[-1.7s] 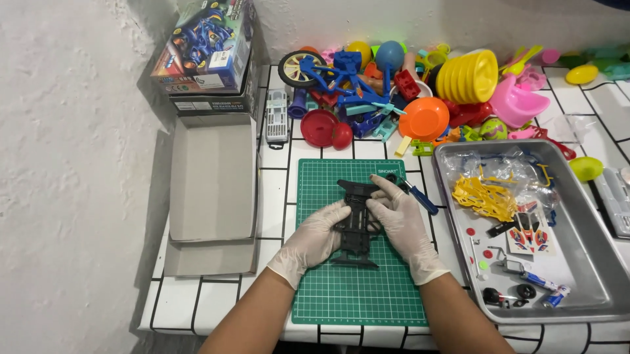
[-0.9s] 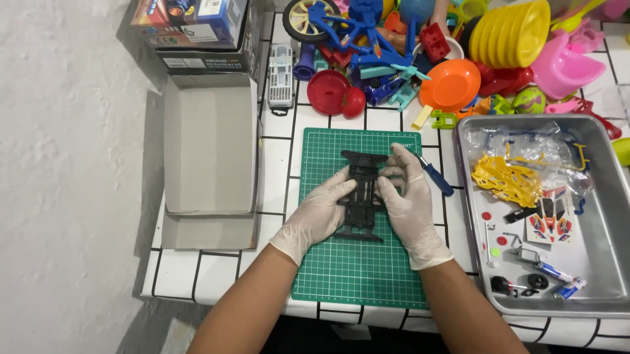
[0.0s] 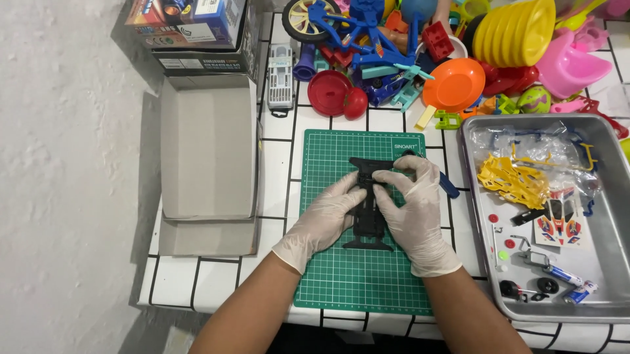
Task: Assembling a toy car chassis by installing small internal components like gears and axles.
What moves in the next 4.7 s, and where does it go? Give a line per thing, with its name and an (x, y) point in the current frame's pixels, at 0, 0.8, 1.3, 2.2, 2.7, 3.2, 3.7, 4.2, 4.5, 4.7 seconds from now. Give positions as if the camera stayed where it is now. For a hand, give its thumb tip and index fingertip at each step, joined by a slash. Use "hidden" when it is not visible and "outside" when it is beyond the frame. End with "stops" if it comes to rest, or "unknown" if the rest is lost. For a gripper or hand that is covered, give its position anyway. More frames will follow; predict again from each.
small black plastic cover: (527, 216) (527, 216) (523, 219) (434, 225) (420, 224) (418, 218) (394, 188) (372, 178) stops
right hand: (377, 185)/(375, 176) (539, 213)/(537, 199) (531, 226)/(528, 215) (446, 222)/(434, 209) (414, 239)/(412, 214) (410, 232)/(413, 210) (394, 201)/(391, 180) (381, 186)/(378, 171) stops

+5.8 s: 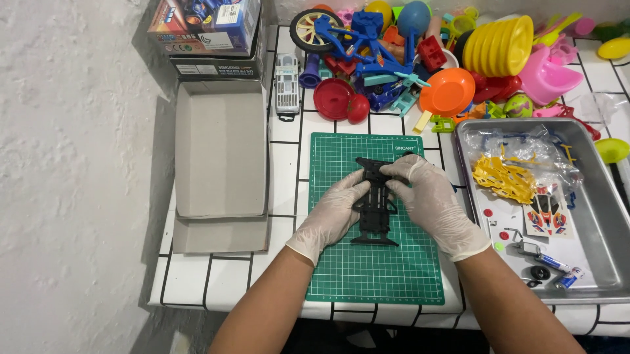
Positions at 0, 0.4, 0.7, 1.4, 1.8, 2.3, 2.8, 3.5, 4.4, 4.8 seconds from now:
right hand: (388, 183)/(383, 171) (388, 184)/(382, 174) (389, 186)/(383, 177) (387, 184)/(384, 180) (388, 183)/(380, 176) (382, 191)/(377, 183) (386, 187)/(398, 174) (383, 190)/(388, 177) stops

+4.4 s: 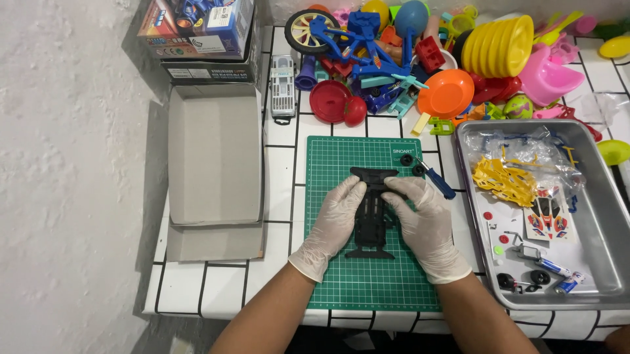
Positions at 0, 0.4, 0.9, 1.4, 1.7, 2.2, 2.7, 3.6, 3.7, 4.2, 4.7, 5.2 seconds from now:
left hand: (369, 182)/(373, 172) (374, 177)/(370, 171) (369, 178)/(367, 171) (365, 182)/(372, 171) (369, 183)/(374, 172) (362, 184)/(366, 169) (363, 193)/(369, 171) (371, 200)/(374, 165) (371, 201)/(375, 167) (371, 200)/(380, 171) (372, 206)/(387, 183) (382, 206)/(368, 182)
right hand: (381, 196)/(387, 182) (381, 196)/(385, 185) (381, 194)/(382, 182) (379, 194)/(378, 185) (382, 191)/(380, 182) (382, 193)/(390, 176) (387, 197)/(394, 181) (387, 194)/(395, 182) (386, 194)/(394, 183) (388, 198)/(395, 185) (390, 200)/(391, 194) (396, 197)/(394, 191)

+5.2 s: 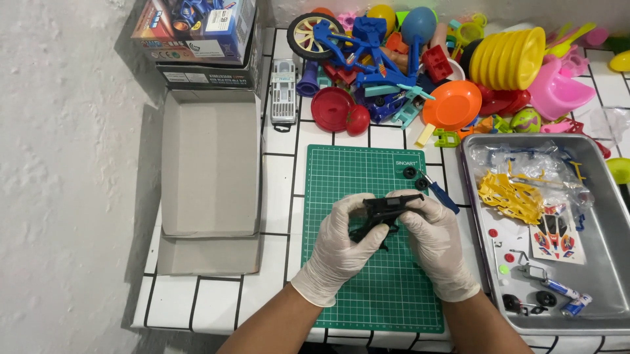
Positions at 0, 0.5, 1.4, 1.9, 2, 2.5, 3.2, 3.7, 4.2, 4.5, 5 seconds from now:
left hand: (385, 224)/(371, 198) (378, 215)/(376, 205) (375, 213)/(375, 202) (380, 218)/(372, 202) (379, 217)/(373, 204) (376, 206)/(373, 203) (365, 198)/(370, 194) (370, 198)/(372, 198) (383, 214)/(375, 204) (385, 216)/(380, 206) (381, 209)/(375, 206)
right hand: (399, 212)/(397, 205) (398, 210)/(400, 200) (394, 214)/(402, 206) (398, 214)/(405, 208) (397, 214)/(404, 207) (390, 209)/(396, 203) (386, 199)/(390, 203) (389, 196)/(385, 207) (393, 214)/(399, 207) (392, 215)/(403, 210) (390, 211)/(395, 205)

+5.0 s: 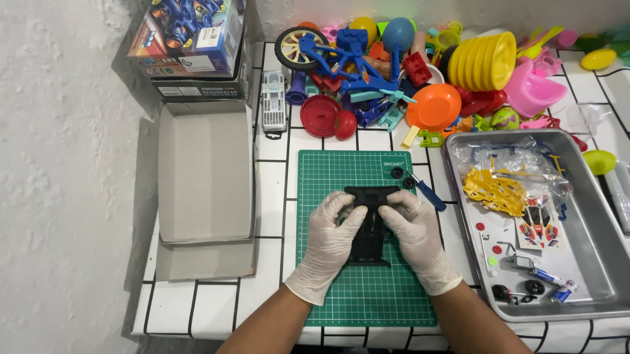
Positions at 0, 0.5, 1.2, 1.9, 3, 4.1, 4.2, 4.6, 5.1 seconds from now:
black toy car chassis: (370, 224) (368, 225) (370, 224) (371, 224) (372, 223) (362, 223) (361, 224) stops
left hand: (368, 207)/(363, 205) (360, 197)/(358, 192) (359, 194)/(359, 194) (370, 199)/(367, 193) (363, 197)/(365, 190) (357, 195)/(354, 189) (357, 195)/(356, 192) (350, 189)/(351, 189) (354, 187)/(359, 188)
right hand: (379, 210)/(383, 203) (374, 204)/(370, 189) (367, 205)/(364, 191) (377, 205)/(382, 193) (374, 207)/(382, 187) (381, 198)/(376, 197) (378, 197)/(373, 198) (382, 192)/(366, 191) (379, 197)/(369, 195)

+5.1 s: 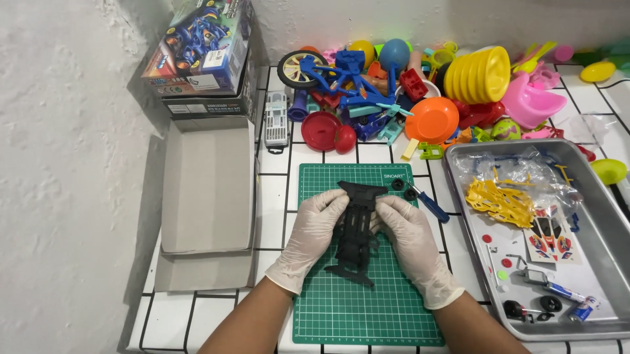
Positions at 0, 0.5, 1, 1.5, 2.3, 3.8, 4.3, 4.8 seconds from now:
black toy car chassis: (356, 231) (361, 231) (359, 232) (362, 231) (365, 229) (350, 197) stops
left hand: (352, 195)/(357, 196) (351, 197)/(356, 199) (357, 199)/(357, 205) (356, 199)/(357, 205) (356, 199)/(357, 203) (343, 190)/(342, 179) (334, 184)/(343, 175) (335, 180)/(335, 169)
right hand: (377, 205)/(368, 203) (380, 203)/(373, 203) (374, 204)/(368, 206) (373, 202)/(368, 206) (372, 202)/(368, 208) (497, 224)/(492, 251) (539, 262)/(527, 248) (521, 260)/(517, 250)

